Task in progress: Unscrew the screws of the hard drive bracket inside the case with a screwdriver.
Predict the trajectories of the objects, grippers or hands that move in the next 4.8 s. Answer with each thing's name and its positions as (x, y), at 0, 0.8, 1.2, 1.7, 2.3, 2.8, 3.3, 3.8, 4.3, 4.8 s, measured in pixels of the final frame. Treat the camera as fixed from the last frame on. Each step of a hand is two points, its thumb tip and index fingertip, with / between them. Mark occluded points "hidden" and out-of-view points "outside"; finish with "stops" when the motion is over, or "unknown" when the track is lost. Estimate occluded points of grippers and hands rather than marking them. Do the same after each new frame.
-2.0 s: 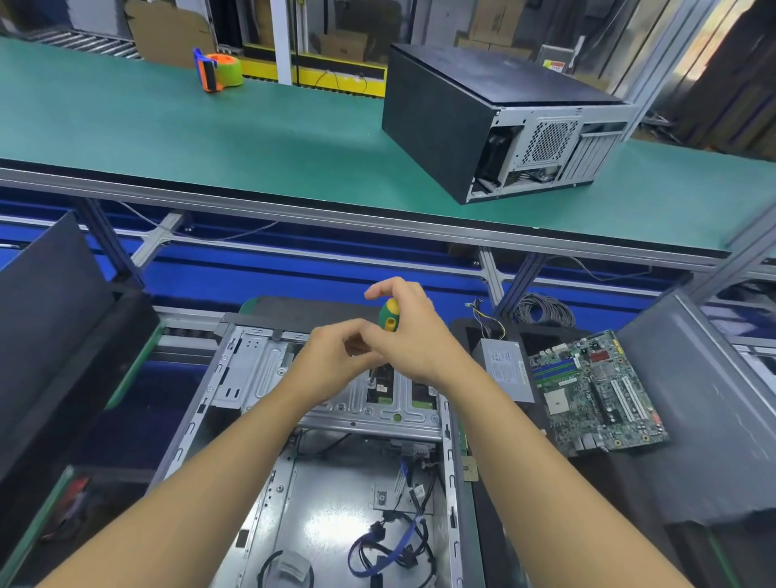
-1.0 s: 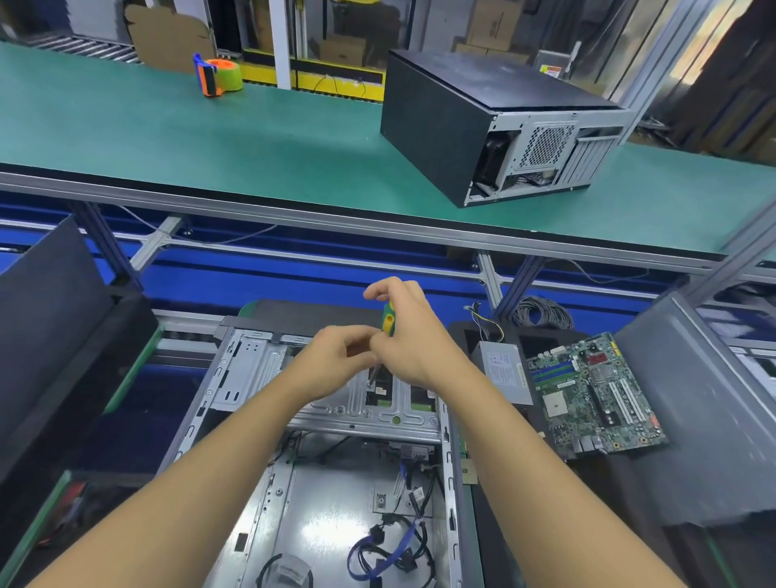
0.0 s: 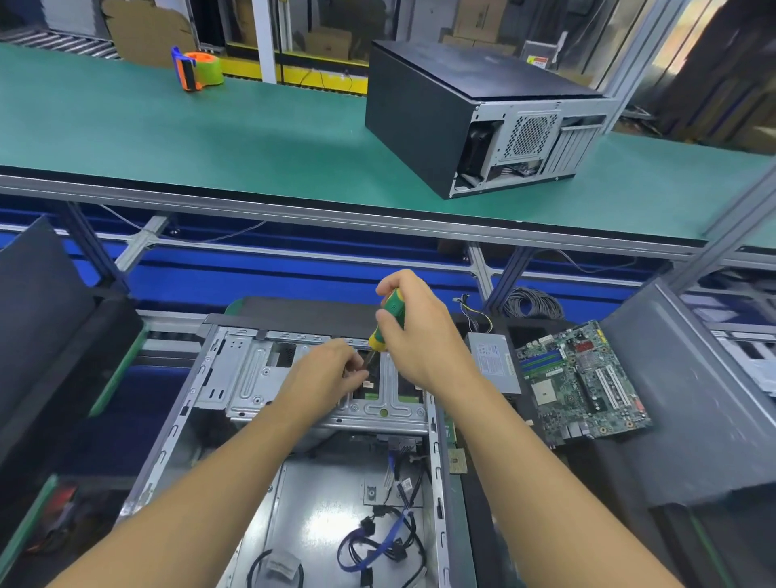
green and yellow screwdriver: (383, 330) (606, 417) (638, 448) (533, 342) (451, 358) (454, 365) (452, 364) (437, 363) (440, 373) (442, 357)
left hand: (365, 371)/(357, 374) (526, 469)/(531, 470) (556, 528)/(562, 530) (419, 354)/(432, 355) (411, 408)/(417, 395) (419, 407)/(422, 404) (423, 405)/(425, 402) (426, 408)/(423, 406) (402, 396)/(425, 399) (441, 377)/(454, 377)
right hand: (383, 309)/(377, 294) (605, 403)/(619, 399) (641, 433)/(654, 426) (552, 315)/(566, 304) (447, 333)/(451, 325) (455, 336)/(459, 328) (449, 337)/(454, 327) (423, 351)/(434, 331) (427, 359)/(427, 347) (431, 360)/(415, 333)

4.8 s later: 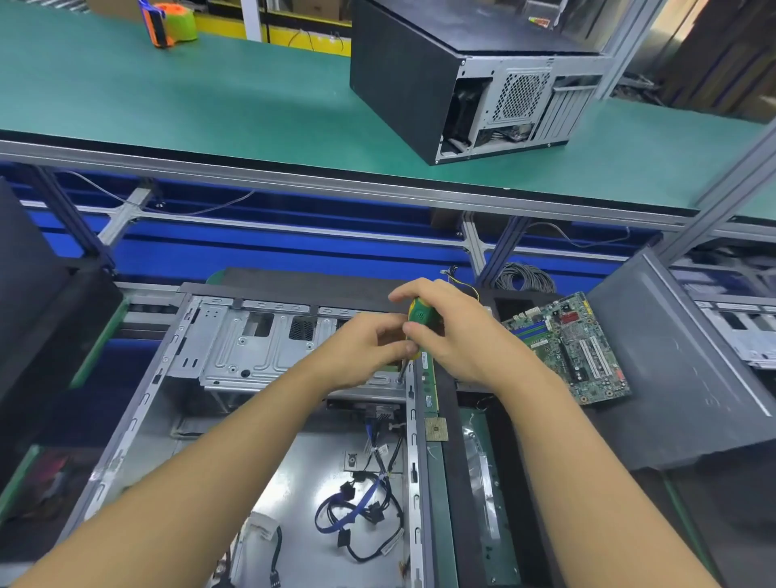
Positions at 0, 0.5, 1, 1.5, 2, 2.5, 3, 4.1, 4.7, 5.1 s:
left hand: (417, 343)/(429, 343) (424, 352)/(407, 335) (428, 355)/(404, 332) (415, 350)/(409, 327) (410, 355)/(425, 327) (437, 367)/(433, 345) (432, 358)/(425, 346) (411, 351)/(417, 341) (420, 354)/(415, 334) (387, 383)/(390, 368)
right hand: (404, 326)/(389, 298) (402, 315)/(400, 286) (395, 301)/(424, 299) (412, 330)/(395, 288) (431, 318)/(398, 285) (402, 312)/(414, 295) (389, 293)/(435, 293) (402, 315)/(399, 290) (406, 327)/(385, 303) (419, 321)/(397, 295)

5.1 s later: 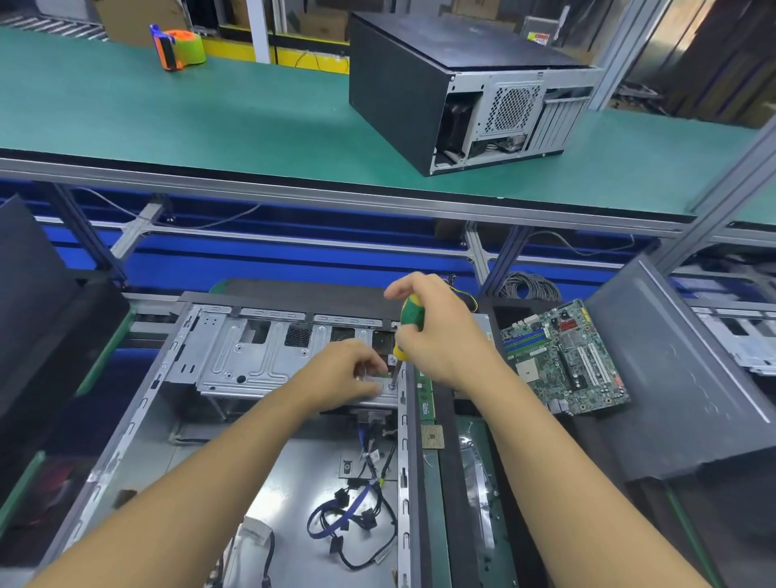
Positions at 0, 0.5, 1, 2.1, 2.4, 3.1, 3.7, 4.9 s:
green and yellow screwdriver: (406, 332) (409, 330) (513, 316) (443, 286) (359, 319) (328, 329) (325, 327) (324, 319)
left hand: (380, 388)/(383, 374) (393, 382)/(382, 384) (463, 422)/(469, 420) (350, 305)/(357, 320) (327, 352)/(344, 336) (321, 369)/(329, 365) (330, 352)/(337, 342) (338, 352)/(339, 340)
right hand: (406, 326)/(383, 300) (415, 326)/(383, 304) (531, 300)/(524, 276) (448, 259)/(462, 256) (352, 291)/(369, 285) (312, 321)/(317, 303) (320, 323)/(295, 293) (307, 307)/(315, 283)

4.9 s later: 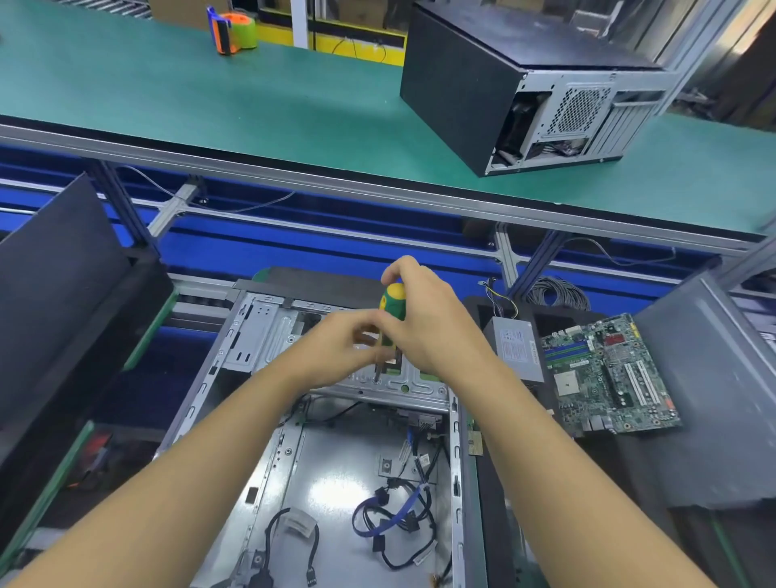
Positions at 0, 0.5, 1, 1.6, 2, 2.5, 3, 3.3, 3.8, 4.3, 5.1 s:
green and yellow screwdriver: (389, 320) (391, 322) (393, 324) (390, 325) (391, 317) (391, 320) (389, 329) (386, 330) (387, 325) (387, 341) (387, 348)
left hand: (400, 354)/(402, 342) (405, 357)/(404, 340) (406, 358)/(402, 332) (405, 352)/(404, 338) (396, 347)/(394, 330) (393, 355)/(394, 337) (384, 352)/(396, 340) (396, 360)/(387, 344) (399, 360)/(390, 338) (367, 385)/(372, 372) (375, 381)/(377, 376)
right hand: (375, 308)/(384, 283) (369, 306)/(375, 281) (370, 297)/(380, 287) (366, 303)/(389, 299) (357, 318)/(365, 276) (371, 323)/(370, 316) (388, 311)/(369, 296) (363, 291)/(392, 292) (361, 309)/(378, 295) (375, 291)/(386, 296) (369, 286)/(402, 280)

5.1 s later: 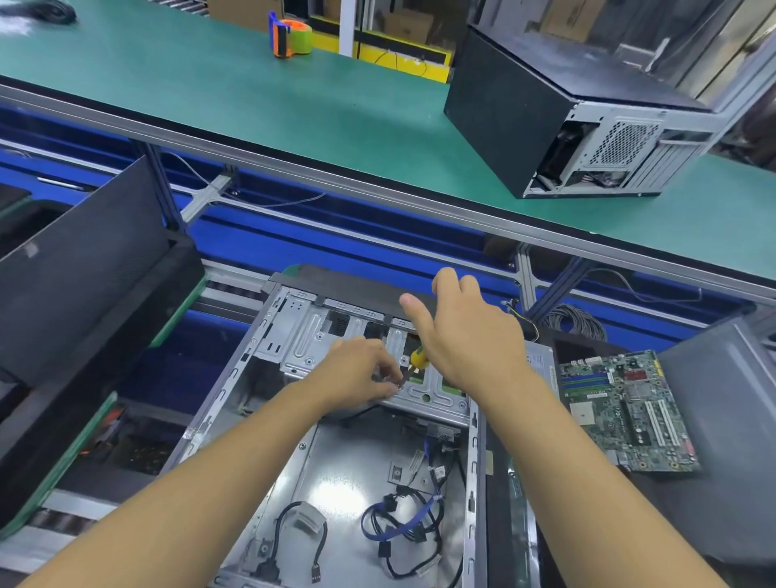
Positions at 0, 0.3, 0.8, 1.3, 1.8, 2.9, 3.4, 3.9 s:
green and yellow screwdriver: (420, 355) (420, 343) (415, 339) (418, 343) (457, 326) (661, 415) (689, 412) (542, 331)
left hand: (399, 387)/(401, 382) (396, 388)/(401, 380) (397, 389)/(399, 384) (397, 388)/(399, 383) (399, 387)/(401, 386) (568, 556)/(587, 573) (582, 505)/(586, 512) (415, 354)/(429, 336)
right hand: (411, 293)/(441, 291) (423, 333)/(407, 308) (411, 338)/(396, 313) (428, 341)/(405, 329) (459, 298)/(456, 293) (689, 395)/(694, 387) (731, 385)/(747, 382) (561, 296)/(569, 296)

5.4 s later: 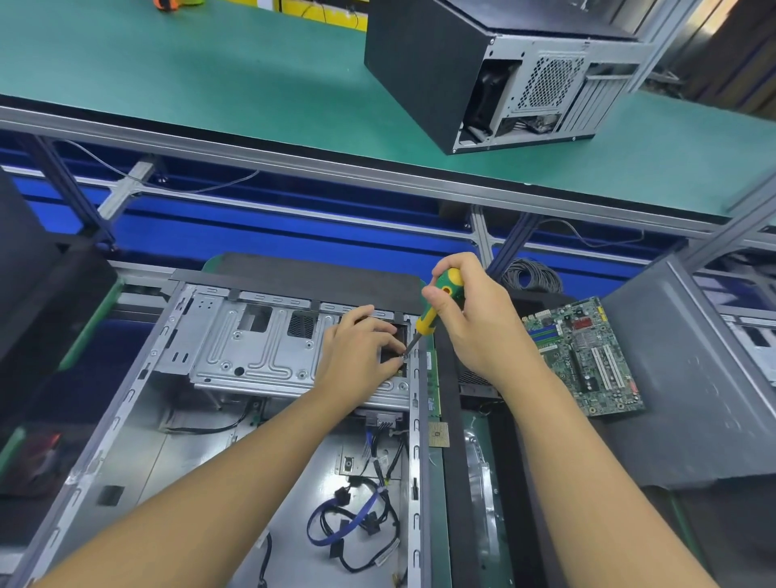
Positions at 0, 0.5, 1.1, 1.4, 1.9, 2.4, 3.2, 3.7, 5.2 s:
green and yellow screwdriver: (433, 313) (430, 315) (422, 308) (432, 299) (424, 305) (423, 299) (425, 307) (417, 305) (422, 313)
left hand: (402, 357)/(402, 349) (397, 358)/(402, 345) (418, 333)/(433, 310) (425, 325)/(433, 309) (423, 326)/(430, 311) (425, 323)/(433, 308) (359, 480)/(320, 499) (360, 383)/(366, 386) (362, 393)/(376, 384)
right hand: (428, 285)/(433, 279) (427, 297)/(416, 277) (426, 293)/(402, 252) (408, 279)/(418, 269) (427, 302)/(393, 276) (427, 287)/(399, 277) (423, 287)/(416, 259) (411, 287)/(419, 266) (427, 294)/(408, 277)

